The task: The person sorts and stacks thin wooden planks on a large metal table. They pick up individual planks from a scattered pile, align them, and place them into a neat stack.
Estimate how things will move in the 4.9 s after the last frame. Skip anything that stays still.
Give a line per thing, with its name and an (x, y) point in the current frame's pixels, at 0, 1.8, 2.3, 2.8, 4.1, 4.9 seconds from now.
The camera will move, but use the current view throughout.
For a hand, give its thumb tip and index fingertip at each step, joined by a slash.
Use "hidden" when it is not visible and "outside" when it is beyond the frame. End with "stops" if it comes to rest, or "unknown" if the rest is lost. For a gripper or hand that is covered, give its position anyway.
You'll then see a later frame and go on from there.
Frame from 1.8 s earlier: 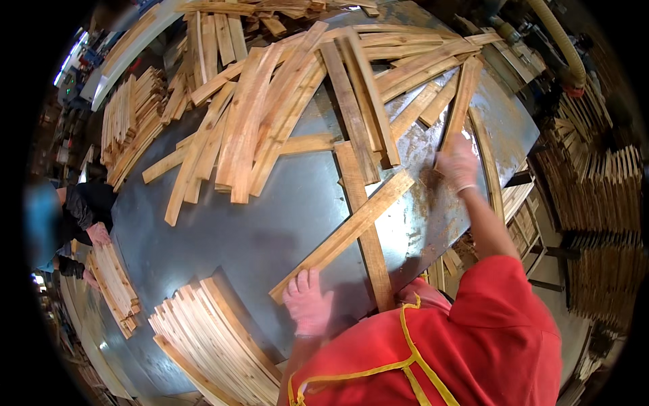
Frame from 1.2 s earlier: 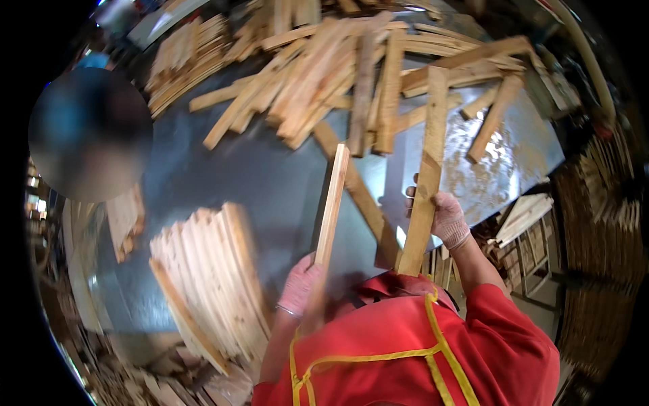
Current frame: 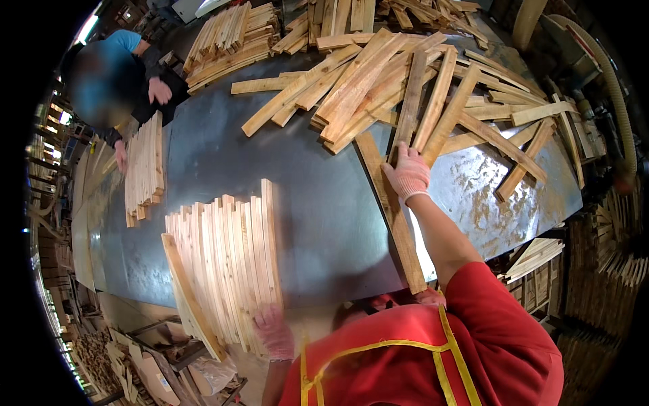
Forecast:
dark-faced wooden plank: (408, 107) (434, 148) (426, 148) (411, 158) (404, 206) (288, 238)
pale wooden plank: (436, 98) (541, 291) (540, 275) (540, 275) hidden hidden
left hand: (278, 319)/(270, 306) (426, 202)/(411, 169) (416, 199)/(413, 170) (393, 217)/(388, 183) (381, 270)/(376, 238) (308, 296)/(284, 280)
right hand: (385, 165)/(406, 144) (530, 292)/(532, 293) (519, 259)/(526, 264) (515, 299)/(514, 297) (496, 247)/(499, 236) (305, 288)/(300, 264)

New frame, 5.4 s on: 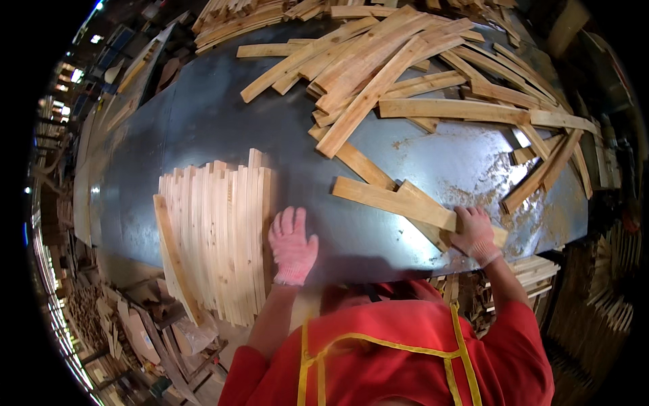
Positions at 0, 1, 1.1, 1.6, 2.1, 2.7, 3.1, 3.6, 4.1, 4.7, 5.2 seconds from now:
brown wooden plank: (416, 208) (298, 188) (303, 186) (289, 197) (294, 200) hidden hidden hidden hidden hidden hidden
yellowish wooden plank: (373, 177) (358, 188) (348, 217) (283, 217) (283, 217) hidden hidden hidden hidden hidden hidden
knotty wooden plank: (371, 93) (371, 93) (371, 93) (371, 93) (398, 99) (295, 251) hidden hidden hidden hidden hidden
bundle of aligned planks: (241, 239) (241, 239) (241, 239) (241, 239) (241, 239) (241, 239) (265, 255) (277, 245) (201, 222) (269, 250) (254, 247)
left hand: (311, 239)/(298, 211) (292, 266)/(272, 248) (295, 265)/(274, 247) (291, 263)/(262, 243) (289, 262)/(264, 242) (239, 308)/(225, 311) (277, 316)/(281, 314) (257, 228)/(241, 231) (136, 247)/(119, 216) (242, 261)/(229, 240) (250, 282)/(241, 264)
right hand: (448, 238)/(455, 206) (357, 205)/(361, 179) (336, 222)/(345, 200) (299, 213)/(298, 204) (357, 137)/(359, 133) (303, 266)/(304, 251) (302, 217)/(316, 194) (294, 220)/(309, 205) (185, 217)/(217, 132) (314, 232)/(310, 224) (299, 214)/(297, 192)

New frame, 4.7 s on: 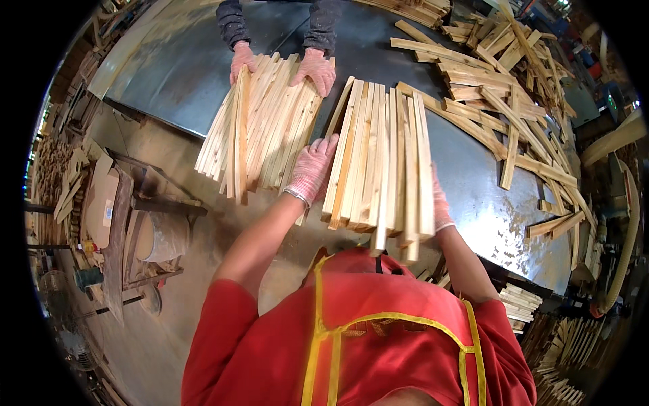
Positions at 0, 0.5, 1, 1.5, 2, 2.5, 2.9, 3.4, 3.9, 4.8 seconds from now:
bundle of aligned planks: (380, 162) (364, 156) (365, 144) (364, 144) (279, 116) (240, 107) stops
golden wooden plank: hidden hidden (377, 146) (344, 126) (268, 104) (258, 78) (320, 107) (303, 96) (285, 101) (290, 117)
left hand: (325, 166)/(332, 137) (324, 188)/(328, 166) (373, 176)/(364, 149) (344, 124)/(324, 105) (261, 140)/(247, 121) (245, 118)/(237, 107) (200, 179)/(202, 183) (179, 143)/(191, 147) (217, 170)/(224, 173) (220, 109)/(227, 116)
right hand: (422, 170)/(411, 167) (406, 154)/(410, 139) (394, 119)/(384, 101) (381, 170)/(405, 161) (292, 121)/(309, 120) (264, 99)/(276, 96) (310, 93)/(315, 95) (293, 82)/(289, 89) (272, 89)/(282, 87) (277, 113)/(294, 106)

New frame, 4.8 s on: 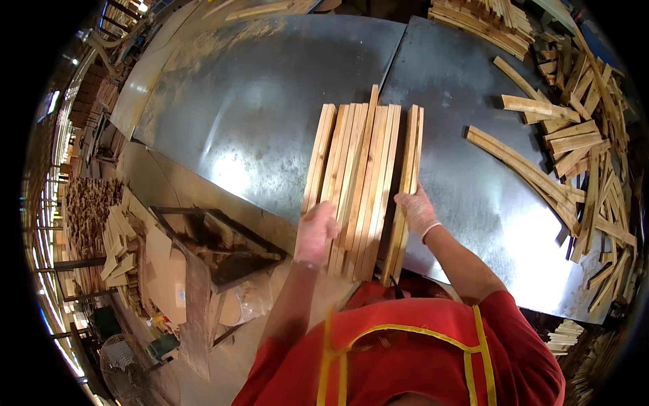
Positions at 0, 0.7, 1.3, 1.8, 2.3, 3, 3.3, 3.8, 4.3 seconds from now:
bundle of aligned planks: (350, 188) (347, 187) (335, 177) (326, 169) (326, 169) (335, 172) stops
golden wooden plank: (405, 193) (365, 167) hidden hidden hidden hidden hidden hidden hidden
left hand: (332, 207)/(339, 209) (364, 210)/(345, 206) (309, 202)/(295, 191) (326, 203)/(316, 180) (331, 181)/(320, 168) (426, 211)/(410, 192) (347, 209)/(342, 187) (429, 227)/(436, 200) (447, 245)/(453, 222)
right hand: (396, 196)/(407, 178) (360, 196)/(374, 187) (342, 219)/(356, 193) (379, 120)/(382, 102) (421, 164)/(424, 147) (437, 184)/(442, 165) (470, 211)/(479, 193) (564, 242)/(572, 243) (575, 216)/(585, 218)

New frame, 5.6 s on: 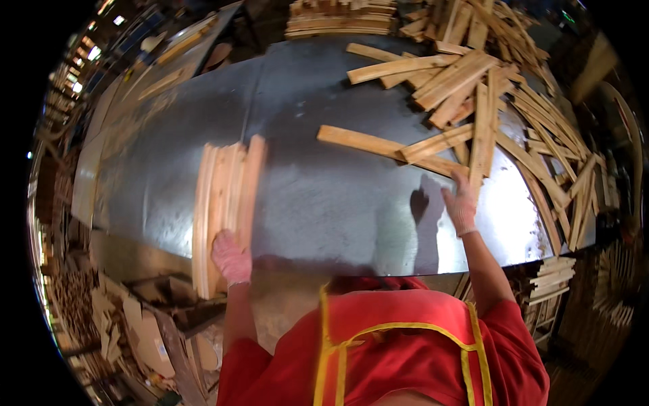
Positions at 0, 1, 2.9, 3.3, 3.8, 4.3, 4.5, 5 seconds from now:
pair of wooden planks: (480, 142) (480, 142) (337, 165) (328, 199) (262, 192) hidden hidden hidden
loose bunch of planks: (451, 86) (451, 86) (451, 86) (451, 86) (451, 86) (456, 86) (454, 90) (436, 149)
slim wooden plank: hidden hidden hidden hidden (406, 67) (409, 67) (407, 71) (400, 174)
left hand: (247, 246)/(229, 231) (416, 216)/(406, 190) (335, 207)/(329, 187) (333, 237)/(314, 219) (285, 207)/(264, 185) (413, 75)/(401, 54) (423, 76)/(408, 64) (405, 187)/(397, 179)
right hand: (443, 189)/(454, 173) (467, 151)/(484, 148) (328, 173)/(329, 162) (329, 216)/(340, 205) (485, 126)/(497, 123) (483, 105)/(493, 109) (475, 103)/(478, 109) (445, 183)/(463, 161)

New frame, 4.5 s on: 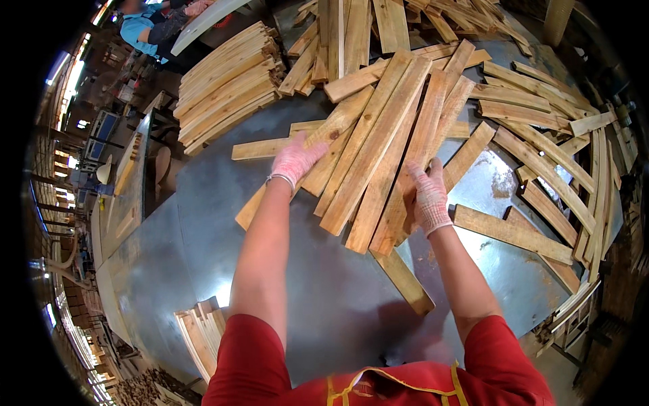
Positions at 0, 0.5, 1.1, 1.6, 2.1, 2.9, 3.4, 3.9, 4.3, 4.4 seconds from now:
loose bunch of planks: (373, 154) (369, 268) (290, 345) (315, 327) (315, 323) (267, 353) (258, 360) (258, 360) (258, 360) hidden
slim wooden plank: (302, 157) (339, 302) (265, 348) (246, 354) (249, 361) hidden hidden hidden hidden hidden
knotted brown plank: hidden hidden hidden (290, 320) (290, 320) (290, 320) (290, 320) (292, 325) (273, 341) (263, 352)
tan wooden plank: hidden (371, 263) (371, 263) (371, 263) (371, 263) (371, 263) (369, 270) (341, 300) (299, 344) (274, 349)
yellow-brown wooden plank: hidden hidden hidden hidden hidden outside outside (286, 396) (271, 391) (259, 381)
left hand: (325, 151)/(305, 137) (350, 315)/(343, 299) (272, 348)/(258, 337) (262, 364)/(239, 354) (329, 350)/(302, 333) (279, 382)/(262, 374) (316, 377)/(291, 363) (338, 368)/(310, 351) (305, 385)/(293, 368) (301, 397)/(293, 380)
right hand: (412, 162)/(423, 157) (392, 306)/(411, 266) (306, 378)/(300, 350) (333, 316)/(337, 286) (314, 313)/(325, 281) (283, 372)/(285, 350) (360, 282)/(380, 256) (397, 334)/(399, 301) (306, 369)/(317, 343) (295, 384)/(303, 358)

